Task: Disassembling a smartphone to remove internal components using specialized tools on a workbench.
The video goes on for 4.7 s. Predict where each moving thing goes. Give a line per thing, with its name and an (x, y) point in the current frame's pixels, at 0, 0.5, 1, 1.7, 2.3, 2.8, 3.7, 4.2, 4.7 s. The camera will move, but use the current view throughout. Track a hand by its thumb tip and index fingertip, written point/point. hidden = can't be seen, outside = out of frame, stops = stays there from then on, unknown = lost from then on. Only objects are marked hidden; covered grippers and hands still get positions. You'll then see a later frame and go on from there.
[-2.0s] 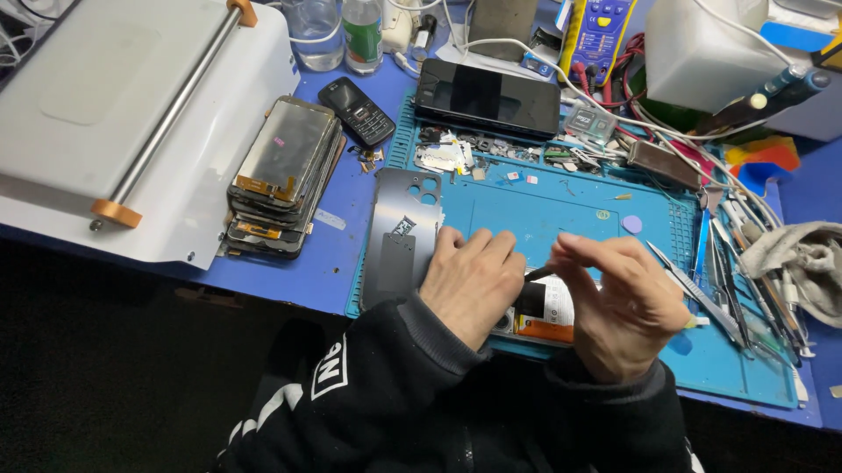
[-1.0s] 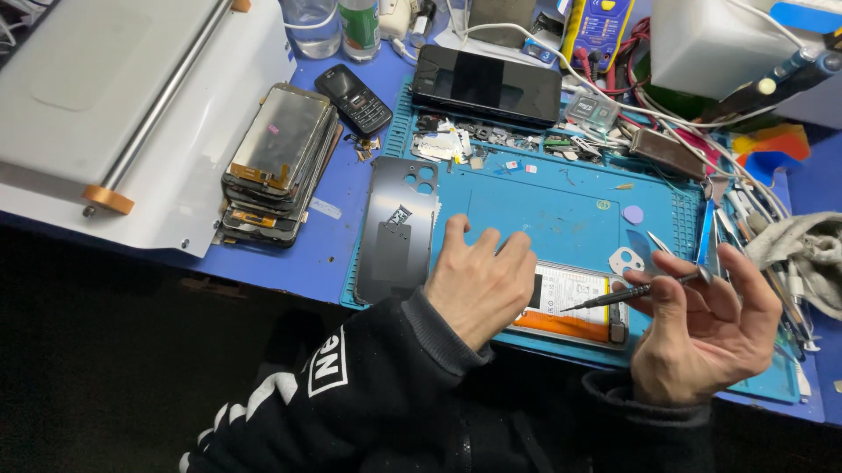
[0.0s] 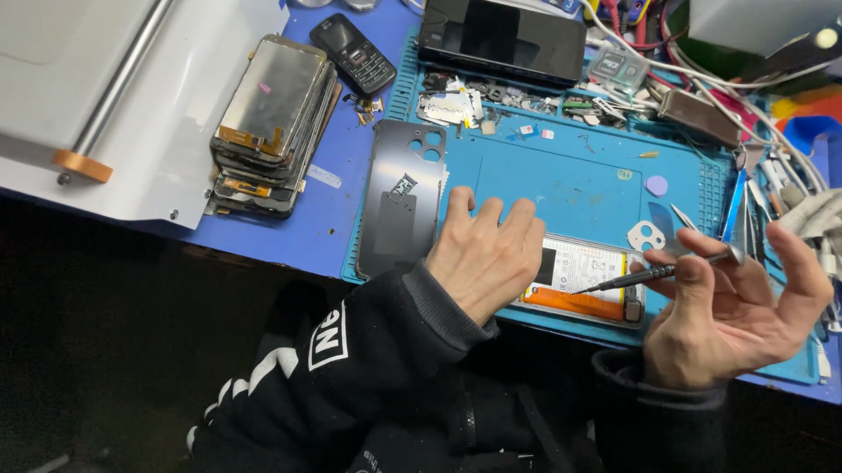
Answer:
dark precision screwdriver: (650, 275) (648, 277) (645, 280) (655, 280) (653, 250) (587, 218) (547, 213) (546, 221) (554, 212)
left hand: (519, 238)/(509, 247) (518, 240)/(510, 247) (468, 227)/(466, 229) (387, 180)/(385, 176) (487, 283)/(482, 216) (518, 312)/(497, 220) (549, 232)/(528, 197) (501, 232)/(514, 223) (499, 232)/(507, 226)
right hand: (692, 255)/(767, 240) (690, 253)/(766, 243) (686, 255)/(767, 242) (708, 270)/(714, 254) (697, 244)/(683, 230) (617, 219)/(643, 194) (572, 195)/(585, 178) (555, 205)/(573, 168) (569, 199)/(585, 158)

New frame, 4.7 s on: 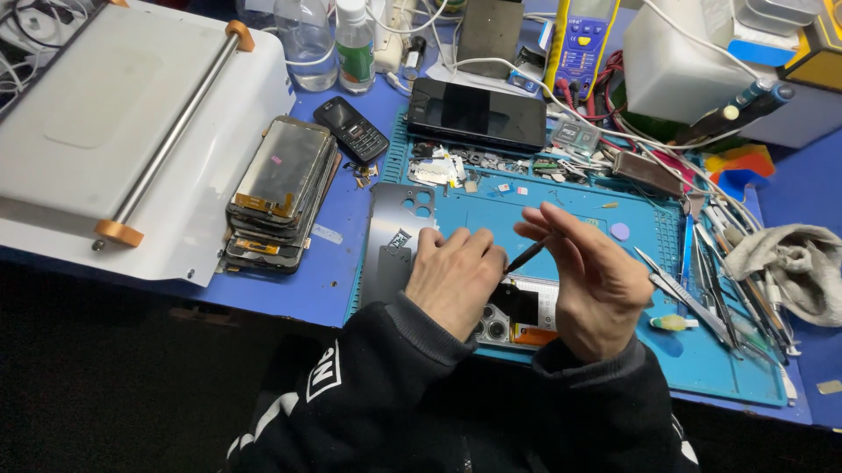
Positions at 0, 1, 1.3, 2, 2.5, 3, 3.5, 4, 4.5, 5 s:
dark precision screwdriver: (529, 254) (527, 255) (543, 258) (626, 309) (638, 312) (649, 311) (551, 281) (542, 286) (519, 289) (502, 288)
left hand: (484, 275)/(491, 269) (485, 275)/(489, 269) (486, 275)/(487, 270) (451, 259)/(450, 258) (373, 236)/(368, 234) (381, 240)/(367, 226) (490, 353)/(468, 269) (493, 351)/(472, 268) (497, 337)/(479, 259) (516, 297)/(512, 272)
right hand: (541, 242)/(549, 207) (539, 244)/(545, 208) (557, 246)/(577, 220) (662, 286)/(703, 272) (682, 304)/(672, 286) (695, 307)/(684, 289) (575, 271)/(595, 255) (562, 270)/(581, 258) (522, 295)/(550, 278) (517, 279)/(532, 266)

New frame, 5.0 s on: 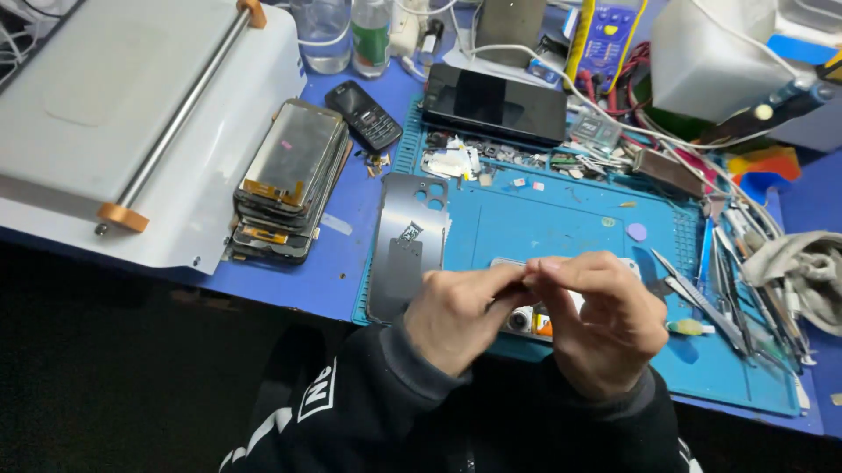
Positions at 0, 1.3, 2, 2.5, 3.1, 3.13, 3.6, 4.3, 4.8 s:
dark precision screwdriver: (521, 288) (526, 289) (521, 294) (529, 284) (612, 303) (615, 306) (630, 315) (640, 322) (632, 317)
left hand: (531, 298)/(530, 273) (480, 301)/(490, 290) (484, 301)/(486, 294) (483, 301)/(491, 291) (497, 293)/(488, 297) (497, 291)/(487, 297) (488, 284)/(481, 286) (393, 231)/(399, 227) (420, 253)/(422, 232)
right hand: (536, 280)/(554, 267) (544, 282)/(549, 254) (531, 286)/(548, 255) (549, 282)/(551, 243) (655, 286)/(688, 266) (661, 289)/(693, 270) (672, 292)/(712, 278) (682, 314)/(680, 304) (665, 304)/(652, 301)

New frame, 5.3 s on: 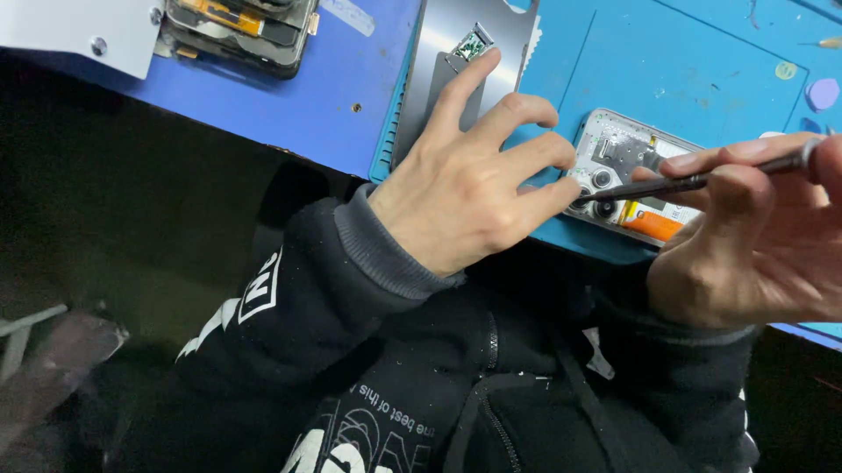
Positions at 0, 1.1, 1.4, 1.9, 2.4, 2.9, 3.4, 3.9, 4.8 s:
dark precision screwdriver: (691, 183) (709, 211) (705, 216) (692, 214) (657, 229) (660, 230) (694, 230) (661, 228) (796, 243)
opened smartphone with exposed battery: (654, 187) (663, 189) (663, 190) (671, 179) (720, 179) (725, 189) (697, 196) (685, 185) (679, 206)
left hand: (525, 192)/(555, 174) (512, 192)/(539, 190) (510, 196)/(539, 191) (532, 194)/(567, 183) (663, 234)/(663, 193) (628, 231)/(662, 194) (569, 215)/(601, 196) (560, 205)/(577, 191) (585, 206)/(570, 206)
right hand: (729, 174)/(800, 135) (753, 215)/(787, 189) (754, 209)/(797, 197) (788, 244)/outside (710, 209)/(775, 201) (680, 211)/(733, 173) (707, 226)/(767, 189) (684, 218)/(752, 190) outside

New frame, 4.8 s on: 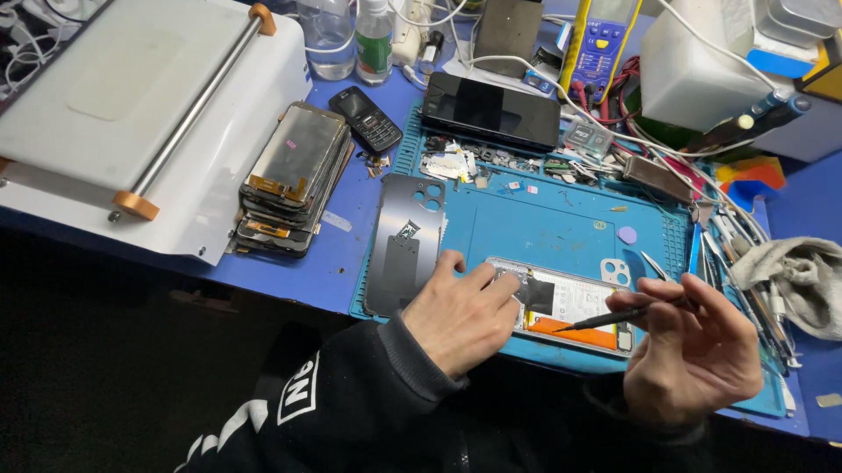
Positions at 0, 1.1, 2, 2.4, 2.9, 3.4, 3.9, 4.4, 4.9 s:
dark precision screwdriver: (621, 315) (631, 334) (631, 328) (567, 286) (562, 294) (553, 296) (523, 291) (517, 298) (518, 296)
opened smartphone with exposed battery: (558, 307) (558, 307) (558, 307) (557, 298) (555, 299) (550, 299) (529, 270) (570, 287) (569, 295)
left hand: (500, 314)/(492, 315) (379, 223)/(381, 224) (434, 270)/(443, 229) (501, 330)/(502, 271) (505, 328)/(482, 283) (500, 326)/(477, 286) (514, 309)/(529, 276) (511, 312)/(520, 280) (487, 315)/(495, 291)
right hand: (667, 301)/(690, 283) (675, 312)/(701, 293) (675, 303)/(705, 290) (579, 280)/(637, 256) (572, 285)/(620, 278) (557, 295)/(598, 287) (533, 282)/(567, 284) (524, 289)/(536, 264) (527, 288)/(533, 259)

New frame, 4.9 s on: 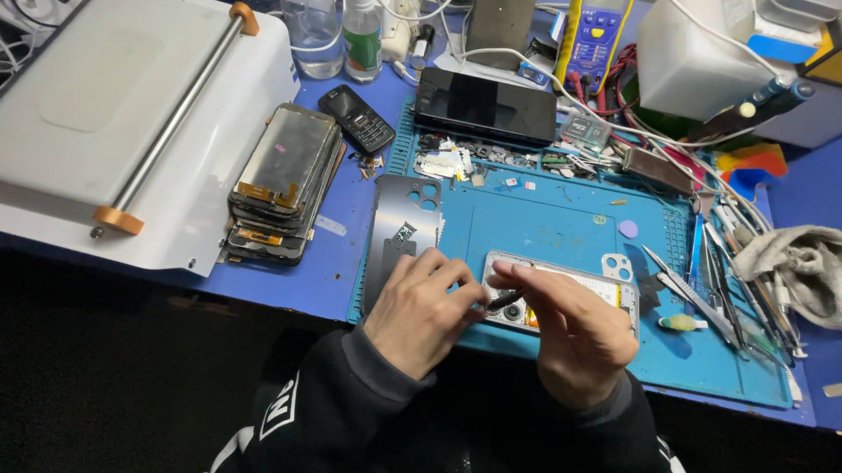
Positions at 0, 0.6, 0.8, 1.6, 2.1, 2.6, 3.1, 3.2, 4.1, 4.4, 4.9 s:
dark precision screwdriver: (507, 300) (508, 303) (515, 296) (612, 305) (626, 318) (641, 328) (639, 328) (638, 328) (641, 339) stops
left hand: (477, 317)/(485, 293) (482, 306)/(475, 305) (480, 305)/(474, 304) (476, 310)/(475, 312) (472, 309)/(472, 308) (466, 291)/(464, 287) (488, 308)/(482, 317) (492, 310)/(487, 320) (474, 308)/(479, 314) (475, 300)/(479, 305) (478, 306)/(485, 303)
right hand: (515, 291)/(521, 261) (518, 296)/(533, 271) (524, 299)/(527, 268) (641, 290)/(696, 266) (659, 300)/(711, 288) (694, 328)/(681, 310) (684, 325)/(661, 316) (681, 323)/(669, 309) (681, 330)/(675, 314) (682, 331)/(680, 312) (682, 335)/(668, 317)

